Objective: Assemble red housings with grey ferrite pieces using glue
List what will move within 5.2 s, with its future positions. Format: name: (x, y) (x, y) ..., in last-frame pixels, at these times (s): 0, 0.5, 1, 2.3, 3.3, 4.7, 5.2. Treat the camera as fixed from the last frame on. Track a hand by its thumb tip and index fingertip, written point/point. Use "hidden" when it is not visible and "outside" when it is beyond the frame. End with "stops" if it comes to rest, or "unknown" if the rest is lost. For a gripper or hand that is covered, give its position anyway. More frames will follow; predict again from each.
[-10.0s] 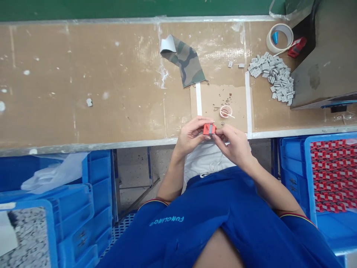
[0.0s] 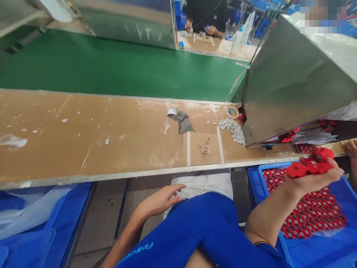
red plastic housing: hidden hidden (191, 155) (196, 160) (197, 161) stops
thin glue applicator stick: (207, 150) (207, 150) hidden (209, 148) (204, 156) (208, 149) (208, 149)
small grey ferrite piece: hidden hidden hidden hidden hidden (229, 143) (210, 158)
left hand: (182, 198)/(185, 189) (159, 190)/(163, 180) (193, 164)/(188, 145) (200, 164)/(197, 158) (201, 163)/(199, 159) (200, 166)/(199, 159) (198, 167)/(199, 158)

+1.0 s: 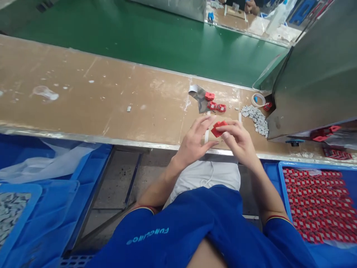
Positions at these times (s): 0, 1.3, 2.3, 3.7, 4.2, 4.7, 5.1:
red plastic housing: (219, 129) (214, 141) (215, 143) (215, 144) (215, 144) (214, 148) (215, 148)
thin glue applicator stick: hidden (230, 131) (225, 138) (228, 133) stops
small grey ferrite piece: hidden hidden hidden (249, 131) (232, 141) (219, 143) (219, 145)
left hand: (217, 141)/(216, 119) (219, 145)/(216, 140) (220, 145)/(218, 141) (219, 147)/(217, 141) (216, 148)/(218, 139) (216, 150)/(219, 142) (216, 150)/(219, 144)
right hand: (221, 133)/(214, 129) (234, 129)/(233, 133) (229, 138)/(230, 138) (249, 132)/(247, 130) (233, 139)/(232, 140) (221, 143)/(220, 147) (221, 147)/(219, 149)

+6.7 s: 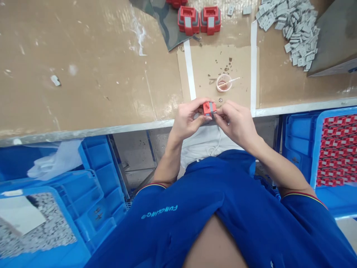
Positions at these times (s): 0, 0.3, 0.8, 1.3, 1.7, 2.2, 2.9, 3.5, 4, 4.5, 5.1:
red plastic housing: (210, 108) (210, 110) (211, 107) outside outside hidden hidden hidden hidden hidden hidden
red plastic housing: (189, 20) (189, 20) (189, 20) (191, 4) (157, 68) (191, 96) (196, 100) (205, 107) (207, 107) (208, 106) (205, 107)
thin glue applicator stick: (229, 82) (229, 82) (229, 82) (229, 82) (229, 82) (229, 82) (229, 78) (238, 78) (220, 95) (215, 99) (229, 84)
left hand: (215, 121)/(215, 103) (213, 123)/(217, 104) (215, 125)/(219, 100) (200, 18)/(194, 1) (168, 77)/(142, 45) (194, 103)/(195, 88) (203, 108)/(195, 92) (210, 110)/(205, 98) (212, 113)/(207, 103) stops
right hand: (216, 114)/(217, 120) (218, 117)/(217, 122) (218, 117)/(223, 127) outside outside (240, 89)/(242, 67) (226, 76)/(225, 77) (251, 68)/(242, 76) (228, 94)/(226, 95) (221, 97)/(219, 101) (240, 83)/(242, 61)

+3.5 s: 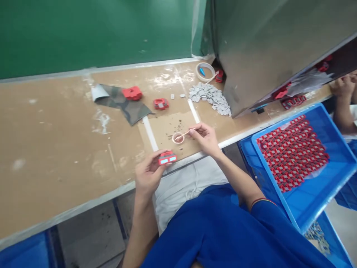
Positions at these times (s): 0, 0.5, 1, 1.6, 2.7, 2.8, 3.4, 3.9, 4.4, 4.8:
red plastic housing: (167, 159) (167, 159) (166, 159) (165, 160) (163, 161) (163, 161) (160, 163) (162, 166) (163, 167) (165, 172)
thin glue applicator stick: (183, 135) (172, 151) (170, 154) (179, 139) stops
small grey ferrite piece: hidden hidden hidden hidden hidden (207, 115) (200, 116) (169, 160) (169, 162) (172, 166)
left hand: (171, 161)/(166, 151) (173, 162)/(169, 154) (173, 162)/(170, 154) (172, 163)/(168, 154) (171, 165)/(168, 155) (170, 164)/(168, 155) (168, 165)/(167, 152) (170, 168)/(168, 153) (171, 167)/(171, 155) (172, 171)/(173, 160)
right hand: (187, 130)/(188, 130) (176, 150)/(177, 149) (172, 153)/(174, 154) (186, 137)/(183, 124) (214, 111)/(208, 110) (211, 114)/(202, 114) (202, 116)/(200, 117) (168, 160)/(168, 161) (172, 163)/(170, 167) (174, 166)/(172, 169)

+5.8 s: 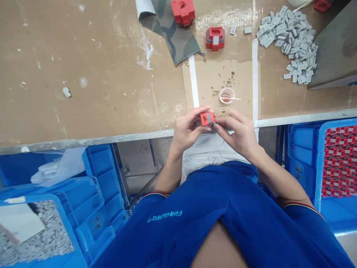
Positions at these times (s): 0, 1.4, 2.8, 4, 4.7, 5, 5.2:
red plastic housing: (215, 38) (215, 38) (190, 102) (209, 115) stops
thin glue applicator stick: (230, 98) (230, 98) (230, 98) (225, 105) (222, 107) (232, 95) (230, 98)
left hand: (212, 129)/(211, 109) (206, 132)/(204, 116) (191, 107)/(192, 90) (214, 122)/(210, 108) stops
right hand: (215, 124)/(211, 124) (207, 130)/(210, 140) (273, 119)/(274, 109) (237, 102)/(237, 106) (233, 107)/(232, 108) (233, 95)/(231, 98) (239, 96)/(236, 84)

